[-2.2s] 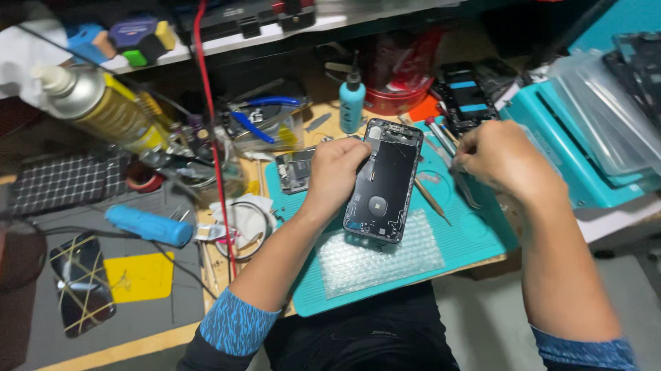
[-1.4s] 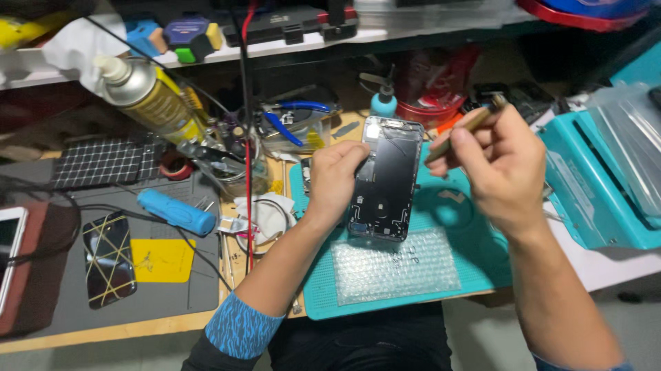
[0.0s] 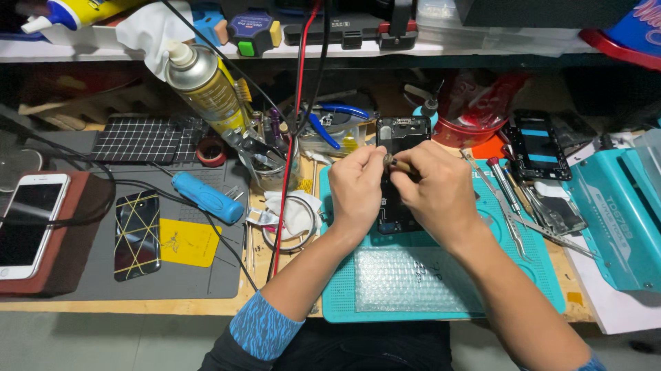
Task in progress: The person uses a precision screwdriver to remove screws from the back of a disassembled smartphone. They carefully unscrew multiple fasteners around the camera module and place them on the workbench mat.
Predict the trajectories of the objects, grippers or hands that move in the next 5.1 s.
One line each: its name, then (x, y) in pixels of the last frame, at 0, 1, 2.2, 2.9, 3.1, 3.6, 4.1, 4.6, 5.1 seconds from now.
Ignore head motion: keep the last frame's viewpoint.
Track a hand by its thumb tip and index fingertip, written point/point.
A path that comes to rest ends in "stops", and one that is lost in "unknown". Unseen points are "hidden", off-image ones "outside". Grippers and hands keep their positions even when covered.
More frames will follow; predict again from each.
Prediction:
black smartphone rear housing: (402, 175) (403, 176) (399, 178) (400, 193) (399, 196) (398, 198) (398, 198) (397, 195) (402, 192)
brass precision screwdriver: (399, 166) (404, 166) (411, 183) (438, 124) (438, 133) (439, 147) (440, 150) (439, 146) (450, 147)
left hand: (381, 148)/(384, 162) (380, 148)/(382, 157) (376, 149)/(390, 151) (383, 160)/(377, 179) (386, 165)/(385, 177) (388, 169)/(386, 176) (389, 170)/(386, 178) (390, 166)/(389, 174) (397, 174)/(398, 180)
right hand: (397, 169)/(400, 160) (404, 165)/(412, 160) (400, 164)/(411, 157) (424, 137)/(417, 134) (410, 153)/(410, 146) (407, 153)/(409, 151) (408, 153)/(411, 151) (407, 153)/(405, 154) (416, 153)/(418, 153)

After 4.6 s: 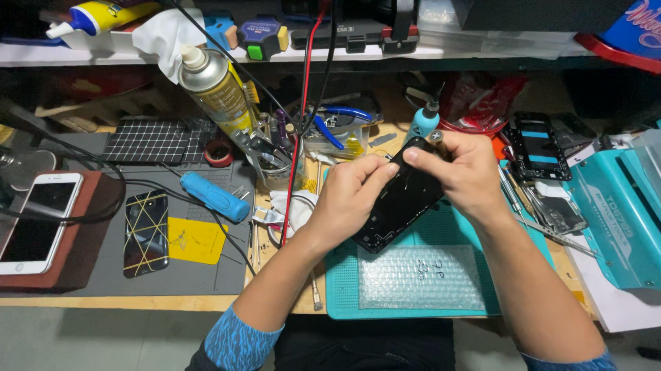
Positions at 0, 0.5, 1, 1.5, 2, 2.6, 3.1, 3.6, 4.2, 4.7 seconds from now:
black smartphone rear housing: (400, 196) (404, 193) (407, 195) (406, 198) (407, 198) (400, 196) (387, 191) (389, 190) (382, 191) (383, 191)
brass precision screwdriver: (441, 147) (451, 148) (452, 150) (450, 156) (453, 154) (477, 134) (492, 162) (491, 169) (470, 178) (467, 178)
left hand: (393, 167)/(392, 175) (399, 175)/(400, 181) (397, 173)/(397, 174) (395, 177)/(396, 179) (398, 176)/(397, 180) (391, 175)/(387, 181) (381, 166)/(374, 175) (389, 164)/(380, 169) (377, 165)/(369, 174) (380, 165)/(371, 172)
right hand: (410, 155)/(407, 155) (419, 154)/(420, 155) (418, 154)/(417, 156) (417, 159)/(416, 162) (420, 158)/(419, 159) (466, 123)/(447, 135) (468, 169)/(468, 161) (479, 183)/(507, 137) (456, 191)/(472, 151) (453, 191)/(468, 153)

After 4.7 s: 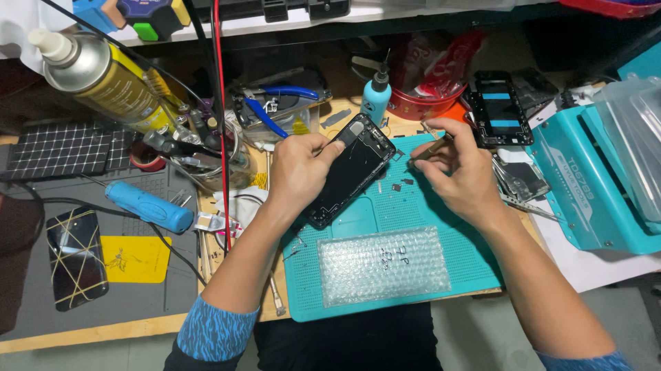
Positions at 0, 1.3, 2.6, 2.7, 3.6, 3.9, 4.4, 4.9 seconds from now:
black smartphone rear housing: (347, 171) (367, 205) (369, 207) (369, 207) (366, 209) (365, 209) (365, 202) (358, 198)
brass precision screwdriver: (432, 148) (421, 136) (420, 139) (420, 139) (411, 147) (379, 167) (372, 162) (376, 158)
left hand: (340, 144)/(332, 152) (367, 177)/(359, 185) (369, 178)/(360, 186) (368, 178)/(360, 188) (365, 176)/(359, 184) (360, 176)/(358, 180) (359, 172)/(356, 177) (355, 162)/(350, 167)
right hand: (419, 163)/(430, 122) (404, 150)/(452, 84) (404, 153)/(448, 88) (404, 153)/(448, 90) (394, 162)/(436, 99) (368, 175)/(377, 144) (384, 172)/(372, 144) (365, 160)/(363, 129)

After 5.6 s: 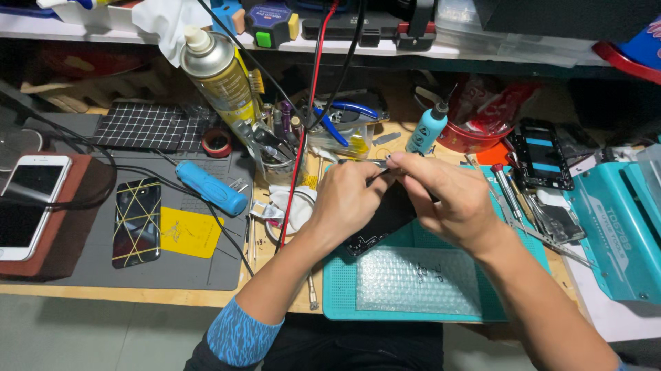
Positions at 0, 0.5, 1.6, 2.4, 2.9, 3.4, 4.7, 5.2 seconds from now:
black smartphone rear housing: (386, 210) (394, 198) (395, 191) (404, 194) (414, 210) (415, 211) (413, 214) (409, 206)
brass precision screwdriver: (405, 174) (516, 159) (473, 182) (474, 157) (473, 162) (469, 163) (467, 169) (459, 175)
left hand: (389, 178)/(378, 185) (396, 171)/(384, 177) (394, 162)/(384, 168) (393, 179)/(391, 141) (408, 198)/(403, 182) (408, 195)/(405, 192) (407, 193)/(401, 191) (396, 195)/(384, 148)
right hand: (404, 177)/(397, 156) (499, 164)/(561, 135) (459, 191)/(479, 159) (463, 164)/(515, 122) (465, 167)/(514, 121) (458, 168)/(508, 121) (450, 177)/(502, 134) (442, 182)/(501, 143)

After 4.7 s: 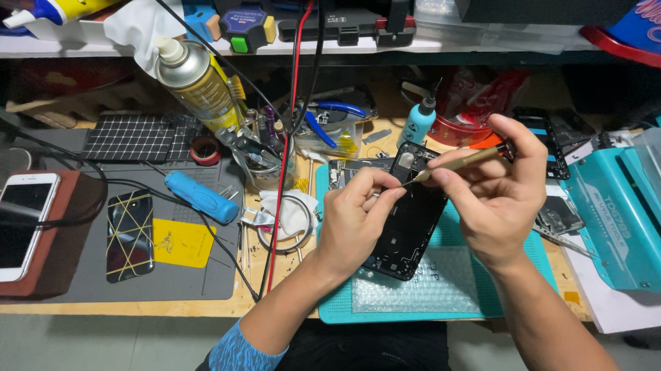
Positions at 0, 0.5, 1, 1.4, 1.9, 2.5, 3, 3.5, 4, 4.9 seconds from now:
black smartphone rear housing: (407, 211) (403, 204) (407, 198) (408, 198) (405, 188) (399, 185) (397, 188) (395, 193) (393, 185) (397, 202)
brass precision screwdriver: (460, 163) (451, 170) (445, 176) (444, 177) (425, 170) (416, 161) (403, 160) (405, 165) (405, 165) (456, 152)
left hand: (401, 190)/(394, 189) (389, 192)/(375, 145) (393, 189)/(386, 154) (392, 191)/(385, 155) (389, 184)/(379, 161) (383, 178)/(382, 145) (381, 180)/(380, 145) (380, 184)/(384, 150) (381, 176)/(383, 149) (389, 185)/(401, 164)
right hand: (442, 172)/(493, 125) (435, 178)/(490, 135) (427, 183)/(472, 150) (426, 183)/(469, 151) (418, 179)/(452, 141) (400, 162)/(420, 127) (402, 171)/(417, 131) (396, 174)/(405, 138) (393, 174)/(418, 132) (427, 164)/(445, 172)

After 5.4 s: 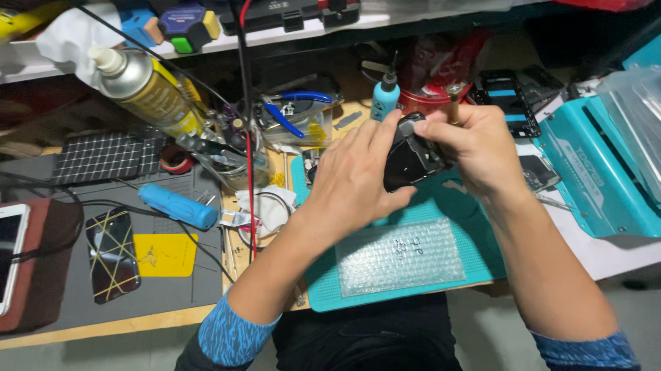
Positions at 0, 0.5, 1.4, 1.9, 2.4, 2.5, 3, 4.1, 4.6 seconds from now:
black smartphone rear housing: (390, 167) (358, 179) (351, 177) (344, 185) (362, 190) (368, 192) (391, 187) (392, 191) (380, 201)
brass precision screwdriver: (453, 109) (470, 132) (463, 136) (451, 142) (452, 139) (466, 130) (403, 164) (396, 183) (445, 114)
left hand: (411, 194)/(396, 108) (381, 195)/(360, 124) (383, 202)/(367, 131) (353, 143)/(350, 147) (358, 146)/(357, 161) (360, 146)/(364, 157) (363, 149)/(370, 148) (364, 156)/(372, 149) (358, 152)/(371, 147)
right hand: (423, 125)/(422, 125) (459, 127)/(451, 150) (446, 148)/(449, 139) (441, 155)/(444, 143) (444, 154)/(449, 146) (451, 138)/(455, 135) (393, 159)/(392, 145) (386, 157)/(389, 148) (426, 113)/(413, 119)

